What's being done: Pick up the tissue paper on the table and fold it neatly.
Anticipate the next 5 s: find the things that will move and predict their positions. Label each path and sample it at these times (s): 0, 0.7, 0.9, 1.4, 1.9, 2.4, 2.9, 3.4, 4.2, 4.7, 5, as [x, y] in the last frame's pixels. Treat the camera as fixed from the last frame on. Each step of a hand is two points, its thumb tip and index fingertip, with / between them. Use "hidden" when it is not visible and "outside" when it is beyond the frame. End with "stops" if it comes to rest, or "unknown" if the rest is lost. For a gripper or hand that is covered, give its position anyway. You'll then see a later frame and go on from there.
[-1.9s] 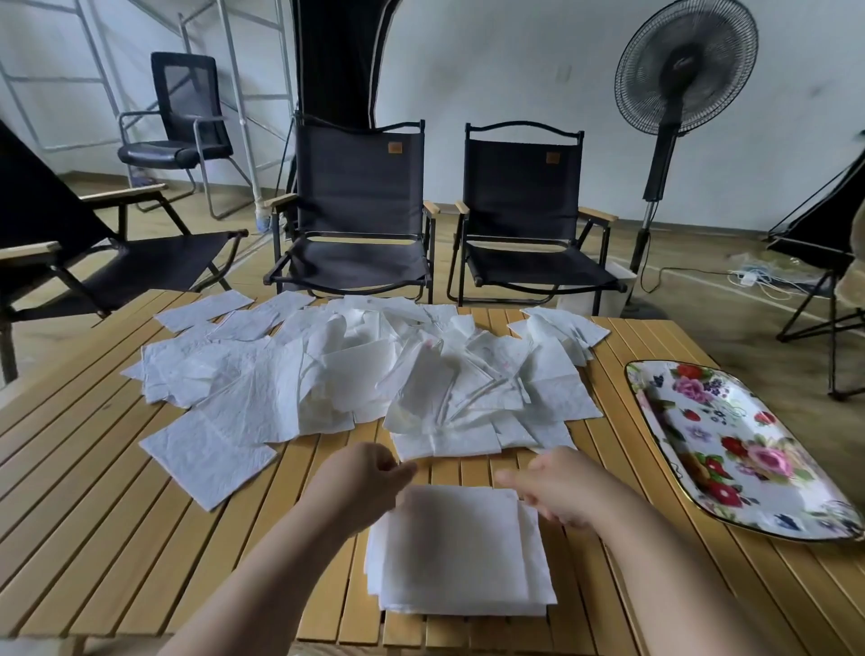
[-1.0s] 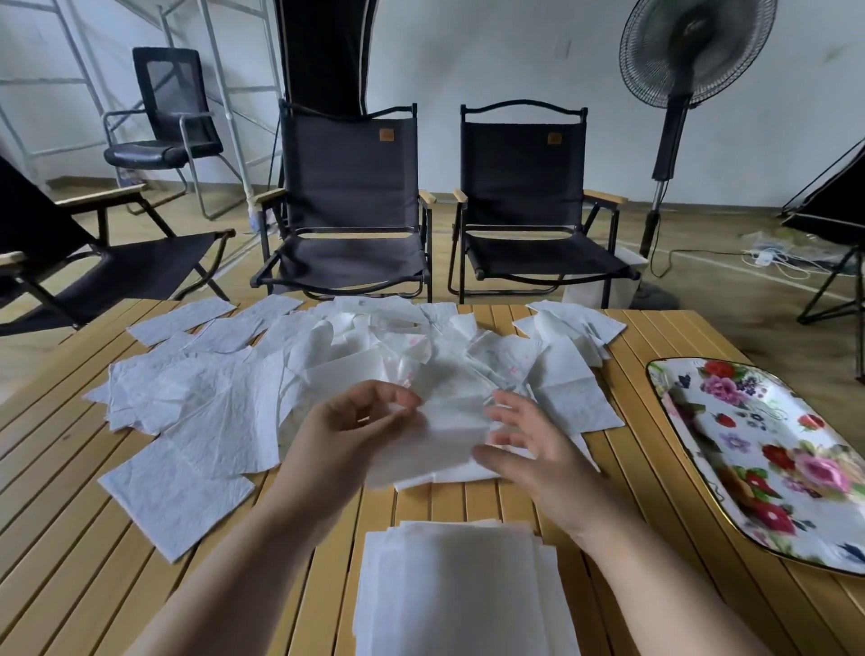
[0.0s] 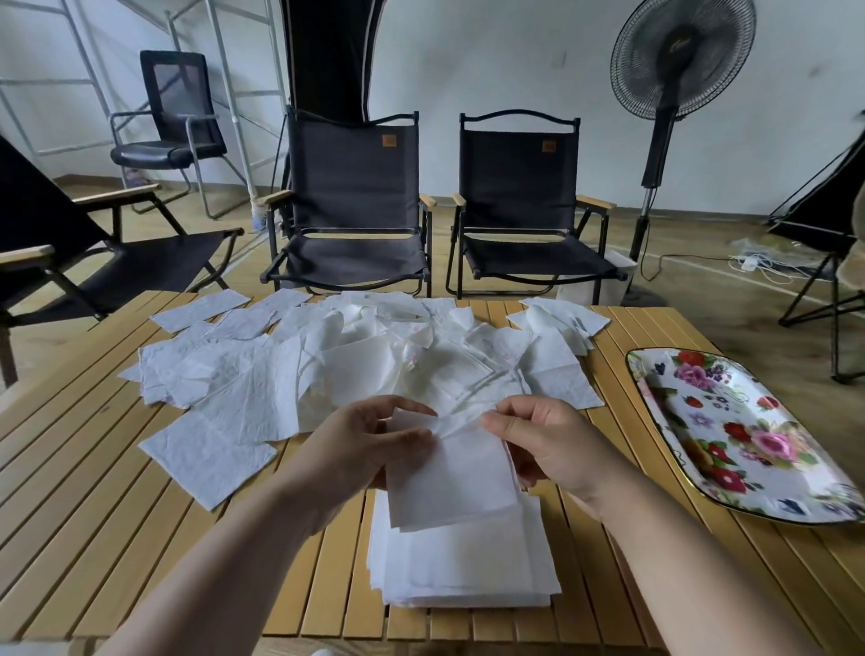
white tissue: [450, 469] [473, 471] [482, 476] [458, 532] [461, 522] [465, 520] [468, 501] [499, 438] [474, 465] [464, 457] [471, 464]
left hand: [431, 434]/[436, 421] [434, 419]/[437, 425] [446, 438]/[443, 425] [427, 492]/[422, 485] [416, 463]/[421, 475] [421, 492]/[419, 485] [428, 472]/[420, 462] [460, 456]/[442, 454] [401, 427]/[437, 426] [424, 425]/[440, 419] [444, 441]/[458, 428]
right hand: [481, 416]/[479, 435] [488, 407]/[482, 426] [494, 419]/[485, 427] [481, 476]/[484, 486] [498, 469]/[499, 482] [489, 480]/[485, 468] [487, 452]/[485, 456] [531, 379]/[531, 377] [520, 427]/[487, 431] [489, 422]/[487, 426] [497, 428]/[489, 423]

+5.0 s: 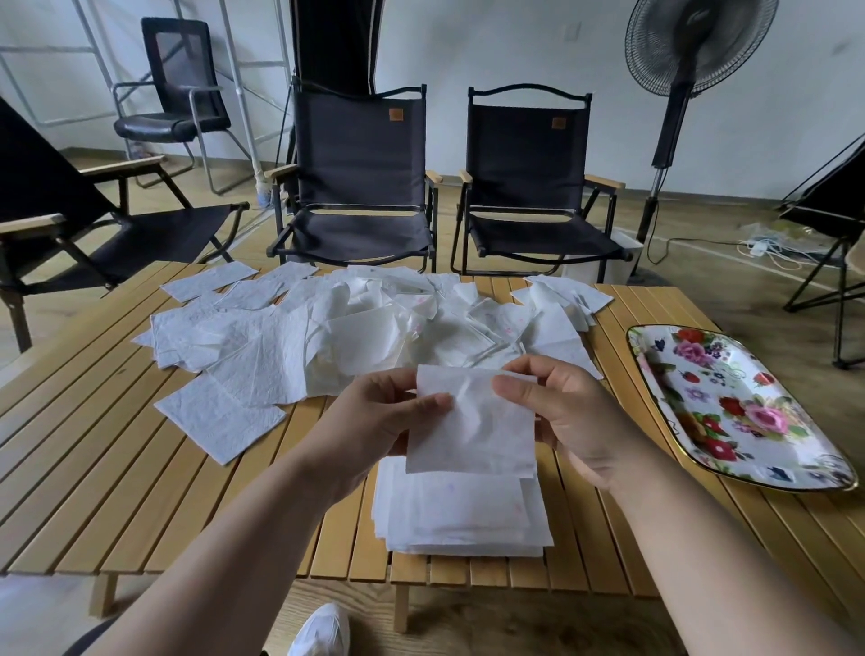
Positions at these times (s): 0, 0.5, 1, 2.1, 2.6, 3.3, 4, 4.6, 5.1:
white tissue: [472, 421] [472, 477] [472, 437] [462, 484] stops
white tissue: hidden hidden hidden hidden [446, 379] [457, 383] [447, 358] [465, 352] [447, 347]
left hand: [446, 399]/[460, 390] [443, 461]/[445, 457] [449, 423]/[460, 423] [409, 428]/[395, 444] [416, 393]/[413, 374] [435, 393]/[426, 358] [418, 374]/[424, 350] [446, 365]/[450, 380] [408, 344]/[389, 314]
right hand: [497, 387]/[490, 384] [495, 489]/[494, 475] [492, 458]/[502, 457] [519, 412]/[531, 421] [481, 381]/[478, 387] [479, 363]/[477, 360] [476, 360]/[470, 354] [516, 333]/[513, 328] [513, 333]/[507, 332]

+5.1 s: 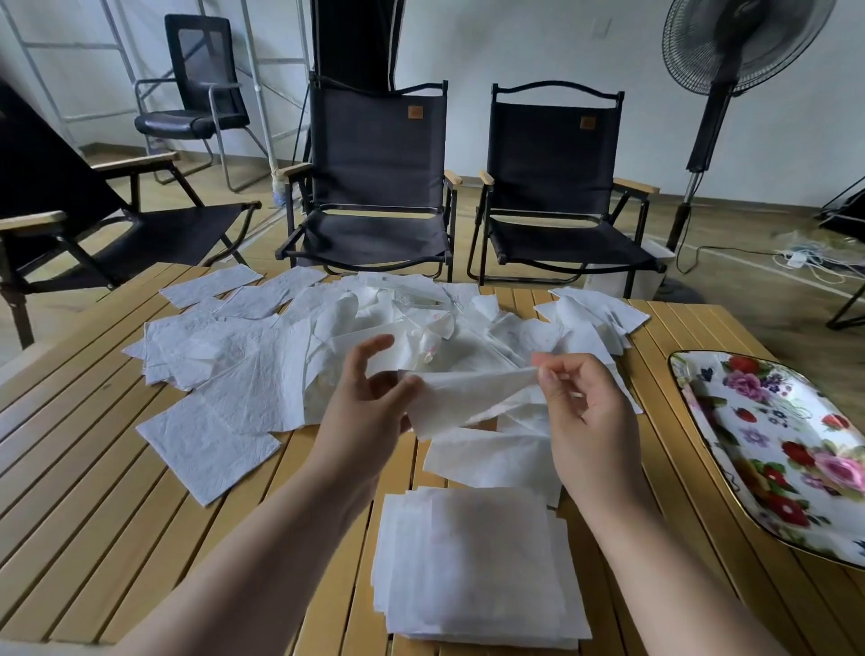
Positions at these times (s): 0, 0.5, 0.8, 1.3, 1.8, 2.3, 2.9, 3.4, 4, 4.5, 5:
white tissue: [470, 398] [476, 423] [482, 480] [493, 628] [493, 628] [493, 628] hidden hidden hidden hidden hidden
white tissue: [493, 460] [493, 460] [493, 460] [493, 460] [535, 424] [498, 530] [485, 566] [486, 582] [486, 582] hidden hidden
white tissue: [524, 419] [524, 419] [524, 419] [524, 419] [524, 419] [524, 419] [524, 419] [531, 435] [513, 474] [482, 561] [475, 544]
left hand: [420, 377]/[399, 339] [414, 395]/[424, 390] [417, 405]/[418, 435] [413, 475]/[400, 498] [432, 409]/[431, 416] [447, 496]/[443, 500] [421, 499]/[412, 514] [410, 455]/[405, 447] [464, 436]/[461, 452] [433, 518]/[425, 515] [408, 452]/[402, 464]
right hand: [547, 369]/[539, 366] [530, 394]/[529, 376] [540, 423]/[539, 428] [553, 442]/[576, 477] [543, 404]/[538, 385] [561, 513]/[544, 493] [549, 471]/[565, 469] [545, 425]/[551, 424] [551, 391]/[554, 425] [533, 536]/[542, 540] [545, 440]/[544, 443]

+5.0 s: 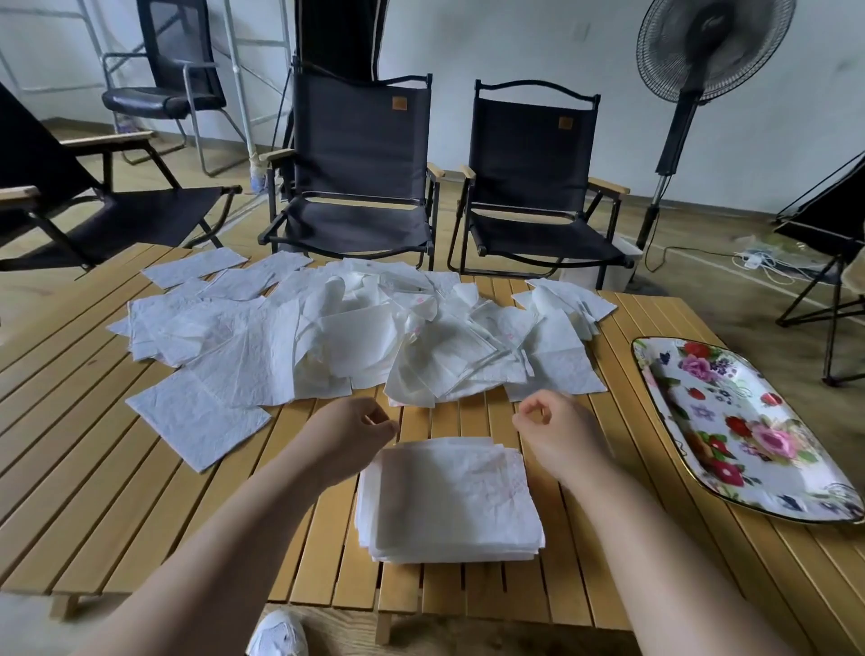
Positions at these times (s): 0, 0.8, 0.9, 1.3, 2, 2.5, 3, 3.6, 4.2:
white tissue: hidden [477, 361] [472, 367] [474, 379] [459, 484] [449, 494] stops
white tissue: hidden hidden hidden hidden hidden [421, 376] [421, 376] [432, 377] [468, 389]
left hand: [395, 421]/[389, 432] [418, 411]/[403, 365] [430, 413]/[401, 345] [436, 400]/[437, 404] [415, 462]/[409, 471] [387, 450]/[364, 467] [380, 408]/[381, 395] [405, 379]/[432, 372] [430, 400]/[429, 405]
right hand: [520, 411]/[518, 414] [506, 364]/[500, 352] [501, 360]/[498, 343] [524, 360]/[531, 326] [509, 480]/[517, 488] [516, 429]/[522, 438] [472, 412]/[437, 397] [425, 393]/[432, 373] [514, 359]/[499, 355]

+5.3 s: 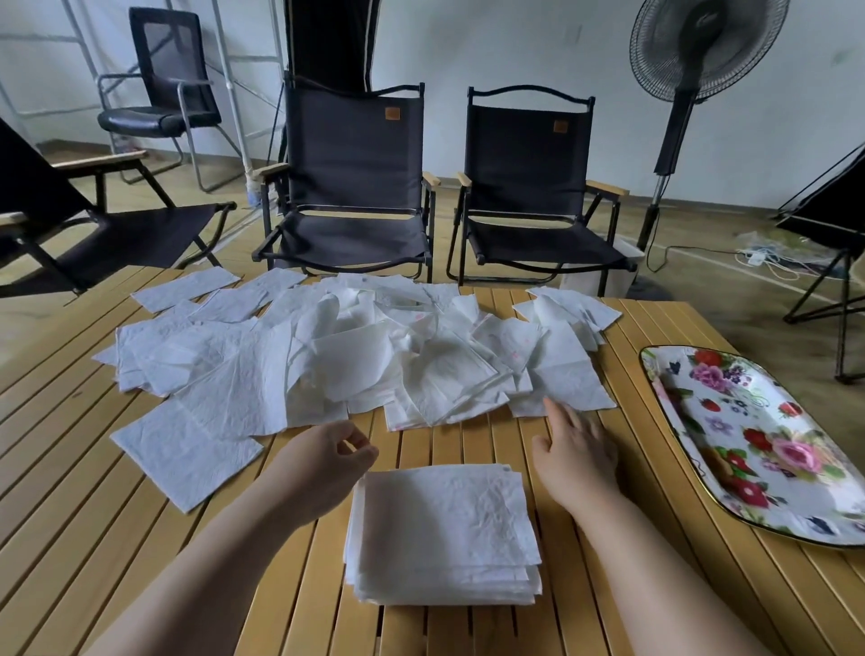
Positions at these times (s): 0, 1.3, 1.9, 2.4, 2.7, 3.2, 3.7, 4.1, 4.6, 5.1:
white tissue: [565, 379] [483, 449] [449, 422] [454, 439] [459, 427] [448, 516] [444, 522] [444, 522] hidden hidden
white tissue: hidden [559, 409] [559, 409] [559, 409] [559, 409] [559, 409] [530, 419] [450, 455] [441, 517] [438, 526]
left hand: [376, 441]/[372, 449] [415, 406]/[419, 417] [397, 408]/[402, 398] [396, 409]/[398, 386] [397, 399]/[392, 406] [396, 476]/[383, 489] [374, 437]/[375, 452] [428, 444]/[416, 378] [414, 481]/[405, 505] [352, 420]/[354, 455]
right hand: [539, 431]/[549, 392] [525, 402]/[500, 426] [502, 412]/[499, 375] [508, 407]/[506, 399] [517, 394]/[515, 392] [498, 455]/[518, 471] [543, 435]/[542, 441] [478, 424]/[481, 427] [475, 481]/[496, 503] [478, 407]/[464, 411]

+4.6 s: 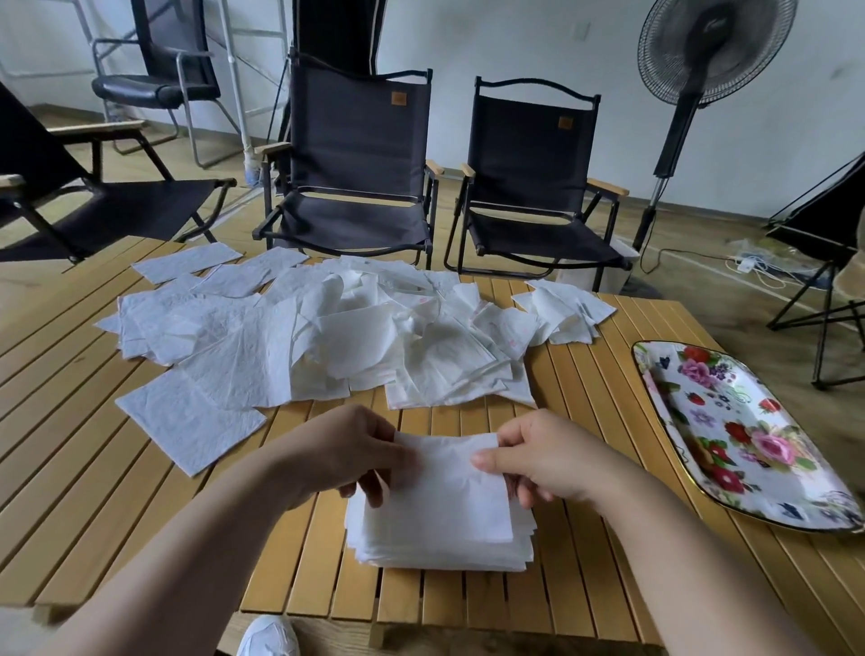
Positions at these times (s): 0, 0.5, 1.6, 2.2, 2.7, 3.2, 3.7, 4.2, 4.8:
white tissue: hidden [449, 361] [444, 399] [447, 405] [456, 392] [467, 408] [453, 495] stops
white tissue: hidden hidden hidden hidden hidden hidden [463, 407] [461, 403] [454, 388]
left hand: [417, 453]/[407, 476] [357, 395]/[358, 429] [373, 410]/[376, 438] [428, 449]/[424, 436] [430, 435]/[434, 424] [431, 397]/[428, 400] [412, 464]/[396, 494] [399, 396]/[409, 389] [430, 366]/[442, 368]
right hand: [474, 457]/[493, 477] [477, 390]/[463, 393] [449, 417]/[454, 385] [465, 406]/[463, 397] [482, 379]/[485, 393] [511, 361]/[487, 370] [488, 453]/[513, 480] [510, 396]/[517, 375] [476, 400]/[489, 335]

